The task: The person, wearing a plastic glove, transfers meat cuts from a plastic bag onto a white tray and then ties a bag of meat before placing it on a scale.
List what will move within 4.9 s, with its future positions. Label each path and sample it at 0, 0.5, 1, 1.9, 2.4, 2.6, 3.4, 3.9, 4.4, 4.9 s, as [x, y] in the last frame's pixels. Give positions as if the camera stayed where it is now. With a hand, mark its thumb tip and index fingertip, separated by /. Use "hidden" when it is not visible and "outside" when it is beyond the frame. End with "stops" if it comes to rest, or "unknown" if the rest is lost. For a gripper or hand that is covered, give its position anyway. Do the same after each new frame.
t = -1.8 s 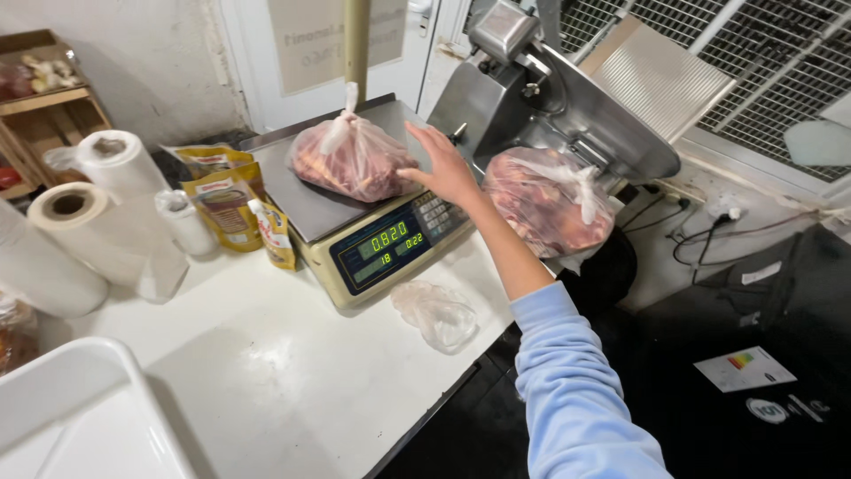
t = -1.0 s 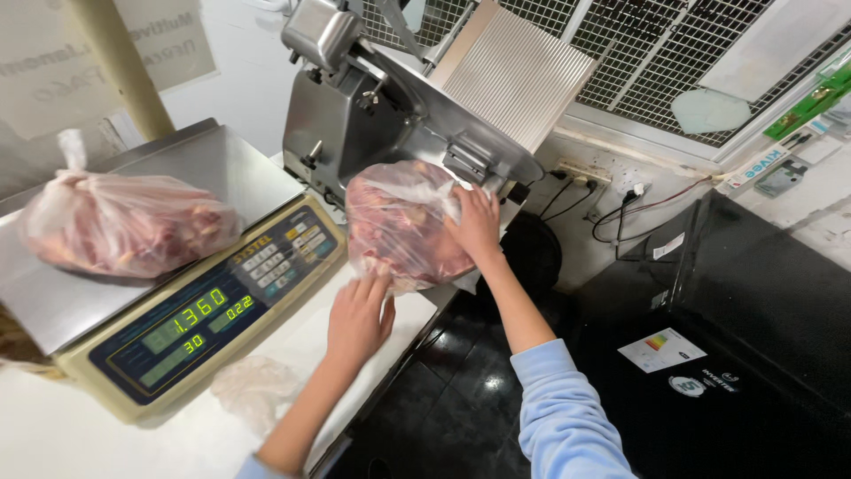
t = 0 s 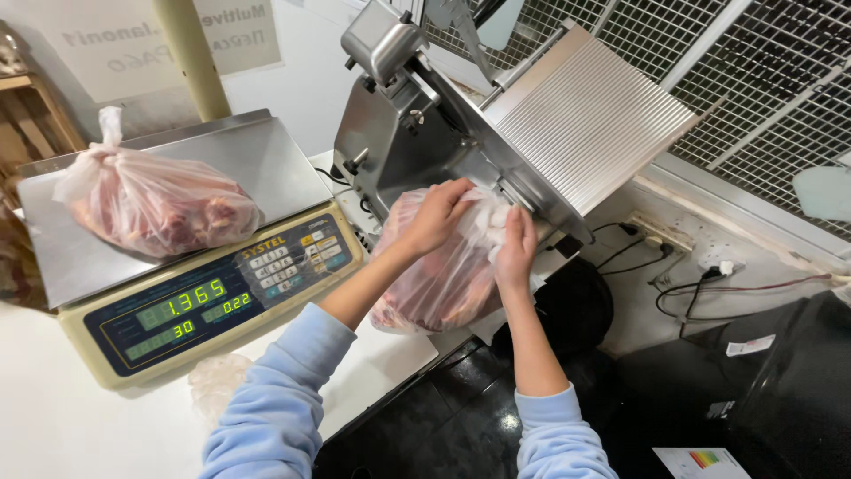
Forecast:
large plastic bag of meat cuts: [436, 262] [418, 362] [306, 455] outside outside stops
clear plastic glove: [218, 383] [218, 383] [204, 454] outside outside outside outside outside outside outside
left hand: [481, 204]/[483, 202] [462, 251]/[467, 249] [182, 464]/[189, 444] outside outside outside outside outside outside outside
right hand: [515, 218]/[501, 218] [521, 252]/[498, 248] [394, 320]/[380, 314] outside outside outside outside outside outside outside

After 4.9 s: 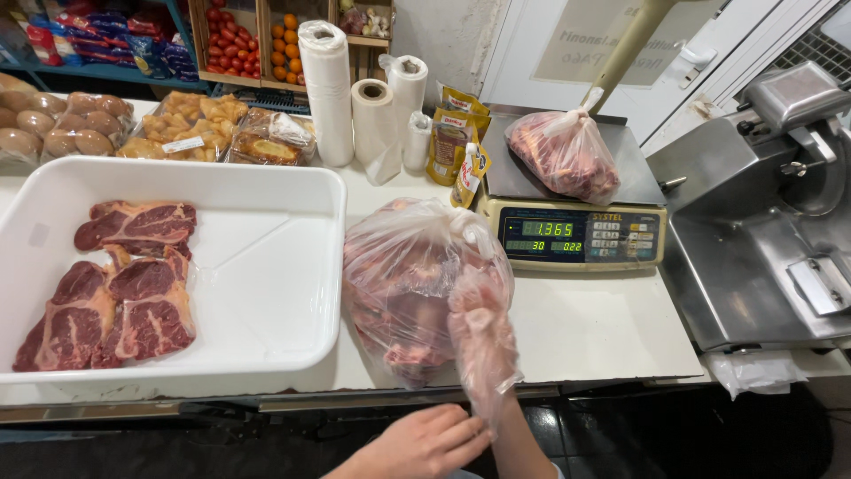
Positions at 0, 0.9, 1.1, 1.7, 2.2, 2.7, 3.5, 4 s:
large plastic bag of meat cuts: [423, 283] [430, 291] [430, 293] [430, 288] [429, 281] [426, 305] [412, 281] [438, 286]
clear plastic glove: [483, 339] [505, 230] [501, 232] [518, 245] [556, 213] [480, 267] [489, 343] [516, 259]
left hand: [475, 448]/[487, 434] [438, 219]/[438, 215] [436, 216]/[434, 211] [405, 188]/[399, 183] [369, 187]/[384, 176] [416, 242]/[424, 226] [410, 389]/[415, 324] [381, 376]/[392, 324]
right hand: [479, 408]/[474, 406] [468, 240]/[465, 218] [465, 245]/[465, 222] [481, 261]/[479, 218] [528, 198]/[555, 171] [430, 290]/[418, 233] [438, 348]/[440, 334] [485, 304]/[482, 244]

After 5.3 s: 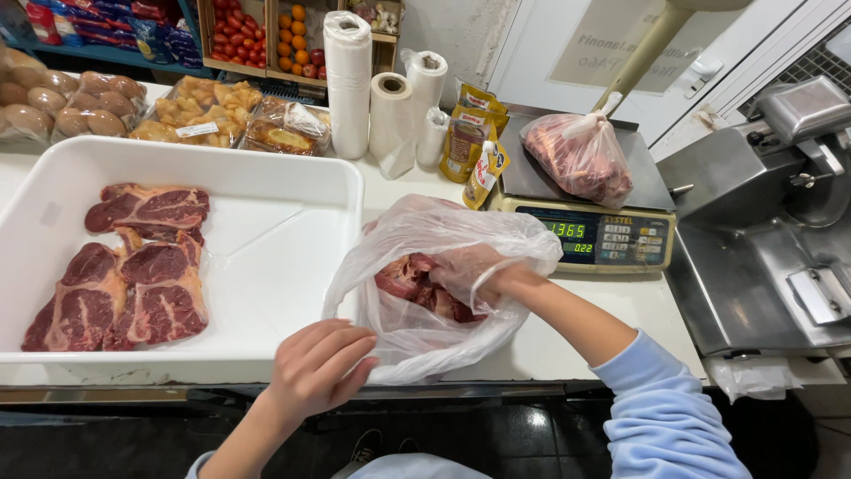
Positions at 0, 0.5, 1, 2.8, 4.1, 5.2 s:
long strip of beef ribs: hidden hidden [451, 239] hidden [427, 247] [429, 251]
clear plastic glove: [472, 273] [467, 272] [529, 242] hidden [394, 273] [482, 234]
left hand: [375, 362]/[372, 351] [289, 312]/[282, 300] [324, 332]/[308, 287] [375, 347]/[352, 261] [353, 358]/[342, 264] [348, 360]/[335, 259]
right hand: [432, 277]/[444, 279] [431, 280]/[436, 270] [458, 247]/[467, 221] unknown

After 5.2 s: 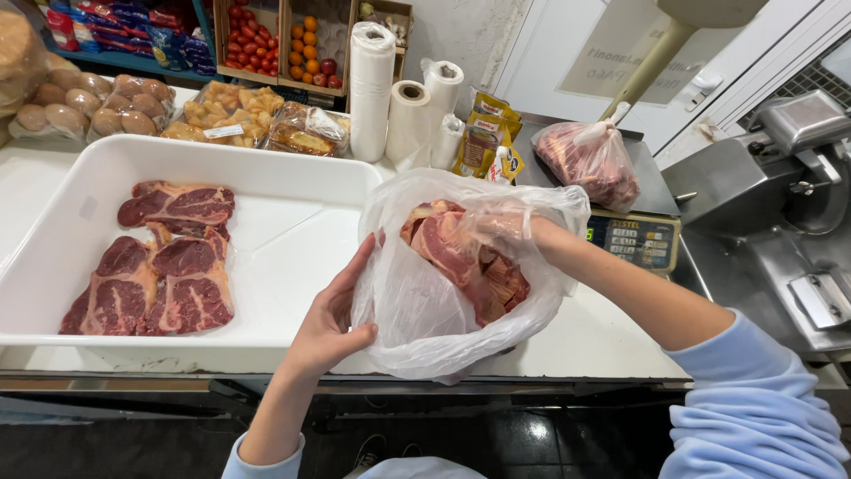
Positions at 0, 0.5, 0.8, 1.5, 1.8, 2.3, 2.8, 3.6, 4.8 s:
large plastic bag of meat cuts: [459, 273] [466, 281] [487, 291] [475, 298] [453, 288] [423, 245] stops
long strip of beef ribs: [452, 242] [525, 206] [578, 164] [412, 139] [317, 62] [225, 107] [267, 214] [278, 230] [314, 237]
clear plastic glove: [503, 226] [630, 196] [721, 166] [516, 123] [432, 52] [277, 92] [310, 206] [298, 198] [331, 189]
left hand: [381, 337]/[370, 244] [403, 329]/[381, 238] [441, 343]/[412, 261] [467, 394]/[460, 346] [429, 416]/[442, 360] [273, 416]/[292, 409] [251, 397]/[273, 391] [264, 404]/[281, 397] [268, 402]/[280, 401]
right hand: [469, 227]/[474, 242] [556, 175]/[522, 171] [679, 88]/[638, 107] [447, 70]/[430, 83] outside [228, 69]/[248, 100] [274, 232]/[282, 219] [267, 226]/[268, 217] [296, 175]/[322, 190]

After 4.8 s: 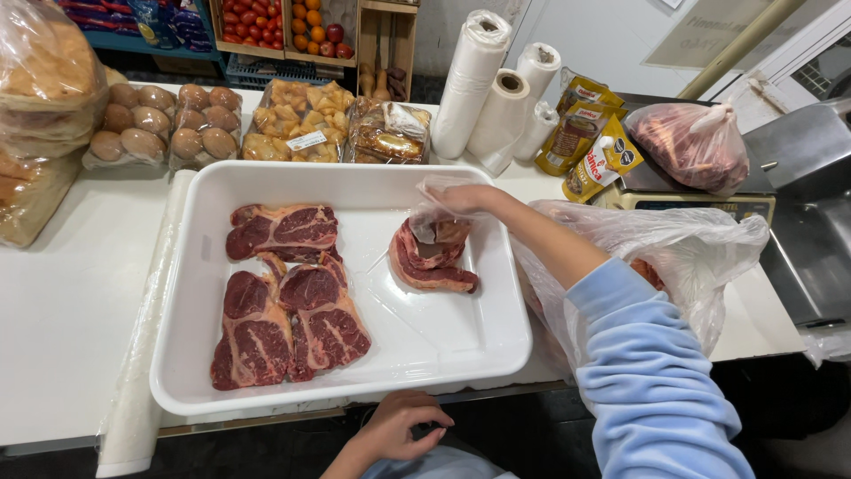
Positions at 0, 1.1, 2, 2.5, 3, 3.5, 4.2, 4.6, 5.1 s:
long strip of beef ribs: [431, 253] [414, 246] [419, 228] [410, 249] [404, 233] [416, 241] [430, 226] stops
clear plastic glove: [449, 202] [501, 267] [429, 246] [484, 251] [444, 227] [411, 201] [448, 209] [460, 220] [453, 232]
left hand: [444, 435]/[452, 432] [534, 369]/[531, 367] [420, 426]/[433, 428] [418, 450]/[423, 440] [425, 444]/[418, 442] [427, 442]/[417, 442] stops
right hand: [421, 193]/[429, 201] [501, 267]/[499, 206] [404, 225]/[404, 218] [443, 226]/[429, 230] [402, 234]/[399, 203] [383, 238]/[381, 238] [425, 209]/[429, 200] [440, 239]/[423, 242] [441, 259]/[429, 253]

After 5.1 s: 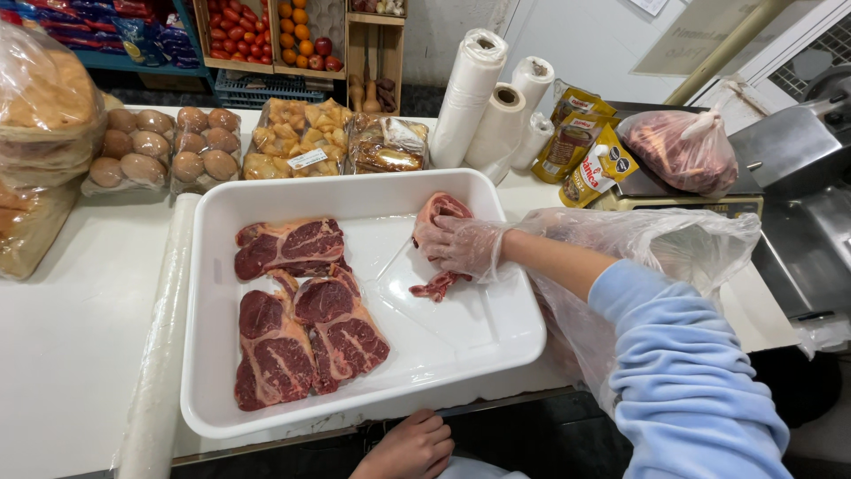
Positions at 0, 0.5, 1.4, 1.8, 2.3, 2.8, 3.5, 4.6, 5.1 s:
large plastic bag of meat cuts: [645, 263] [645, 263] [645, 263] [645, 263] [645, 263] [645, 263] [645, 263] [645, 263] [660, 297]
long strip of beef ribs: [440, 243] [442, 232] [408, 237] [401, 241] [400, 236] [400, 238] [416, 227] [426, 232] [426, 232]
clear plastic glove: [464, 247] [445, 248] [424, 249] [428, 239] [426, 234] [419, 238] [418, 247] outside [746, 410]
left hand: [453, 460]/[440, 462] [455, 457]/[442, 458] [444, 424]/[451, 409] [425, 396]/[428, 381] [422, 399]/[428, 379] [425, 401]/[429, 380] [438, 401]/[429, 382] unknown
right hand: [454, 275]/[441, 269] [412, 276]/[413, 254] [396, 264]/[384, 242] [407, 291]/[386, 222] [399, 271]/[381, 237] [394, 292]/[368, 228] [385, 273]/[364, 256] outside/[784, 400] [729, 370]/[724, 350]

